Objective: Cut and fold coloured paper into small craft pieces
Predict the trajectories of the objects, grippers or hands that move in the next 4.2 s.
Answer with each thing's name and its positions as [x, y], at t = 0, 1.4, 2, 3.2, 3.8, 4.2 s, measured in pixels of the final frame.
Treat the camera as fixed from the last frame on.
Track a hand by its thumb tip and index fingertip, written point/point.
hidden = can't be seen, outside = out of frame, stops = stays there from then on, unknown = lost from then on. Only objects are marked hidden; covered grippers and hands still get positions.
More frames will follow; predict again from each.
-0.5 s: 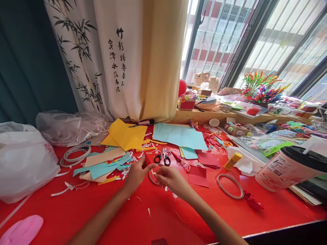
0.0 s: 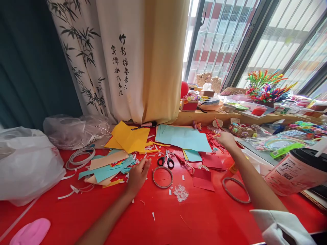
folded red paper piece with beige stem: [144, 161] [165, 156] [164, 155] [156, 161] hidden hidden
thin roll of double-sided tape: [162, 177] [162, 177] [162, 177] [162, 177] [164, 178] [160, 168]
left hand: [150, 161]/[150, 167] [151, 161]/[150, 158] [155, 166]/[155, 162] [154, 163]/[156, 154] [154, 174]/[154, 174] [155, 168]/[155, 160]

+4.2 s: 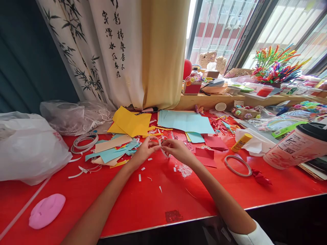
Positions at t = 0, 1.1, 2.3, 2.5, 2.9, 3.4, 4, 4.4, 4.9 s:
black-handled scissors: hidden [168, 143] [168, 144] [167, 147] [166, 146] [166, 147] [166, 147] [174, 137] [170, 141]
thin roll of double-sided tape: [165, 148] [154, 141] [145, 135] [146, 135] [144, 134] [144, 136] [145, 135] [132, 134] [162, 151]
left hand: [160, 147]/[159, 140] [158, 144]/[158, 133] [146, 132]/[148, 131] [146, 133]/[149, 132] [148, 135]/[146, 132] [149, 136]/[148, 133] [148, 135]/[148, 133] [142, 134]/[142, 130] [155, 147]/[160, 144]
right hand: [164, 148]/[162, 151] [167, 146]/[173, 142] [167, 151]/[160, 141] [166, 153]/[159, 147] [162, 152]/[159, 147] [161, 151]/[160, 150] [161, 150]/[163, 152] [172, 141]/[174, 143] [172, 143]/[170, 136]

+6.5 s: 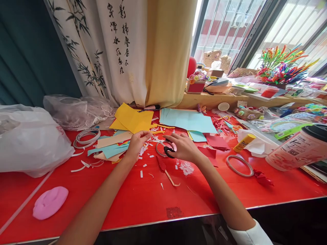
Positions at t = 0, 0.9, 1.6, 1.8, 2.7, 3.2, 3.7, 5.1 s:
folded red paper piece with beige stem: [163, 168] [163, 168] [162, 152] [169, 149] [165, 138] stops
black-handled scissors: [168, 148] [174, 151] stops
left hand: [153, 133]/[152, 134] [161, 147]/[165, 134] [151, 129]/[150, 118] [153, 129]/[153, 126] [159, 133]/[153, 120] [156, 130]/[155, 128] [161, 134]/[161, 134] [163, 136]/[163, 136]
right hand: [168, 149]/[163, 136] [176, 145]/[174, 142] [163, 148]/[160, 150] [167, 140]/[164, 136] [166, 140]/[165, 141] [168, 137]/[166, 140] [167, 138]/[164, 139] [167, 138]/[162, 139]

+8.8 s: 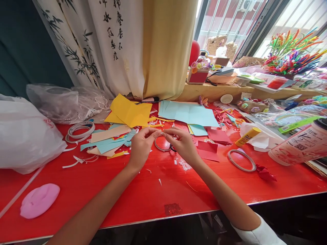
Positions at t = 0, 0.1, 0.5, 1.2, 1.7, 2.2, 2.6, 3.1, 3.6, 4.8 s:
left hand: [161, 131]/[162, 131] [161, 132]/[163, 132] [160, 132]/[166, 128] [153, 125]/[157, 123] [159, 130]/[162, 132] [159, 131]/[161, 133] [160, 133]/[162, 133] [159, 131]/[161, 131] [159, 137]/[162, 131] [155, 130]/[157, 131]

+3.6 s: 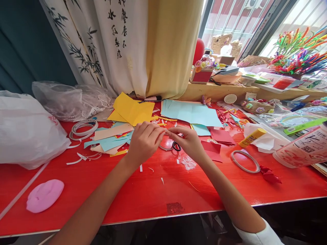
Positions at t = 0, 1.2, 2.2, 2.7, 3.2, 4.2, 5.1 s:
folded red paper piece with beige stem: [168, 131] [165, 130] [163, 127] [176, 128] [175, 131] [184, 123] [177, 122]
left hand: [162, 135]/[166, 130] [159, 129]/[161, 129] [159, 126]/[160, 125] [158, 125]/[162, 124] [157, 125]/[157, 121] [168, 133]/[167, 126] [168, 136]/[166, 127]
right hand: [169, 132]/[165, 135] [169, 133]/[164, 133] [172, 130]/[165, 138] [171, 129]/[165, 133] [170, 132]/[167, 129] [178, 126]/[172, 127] [175, 126]/[170, 132]

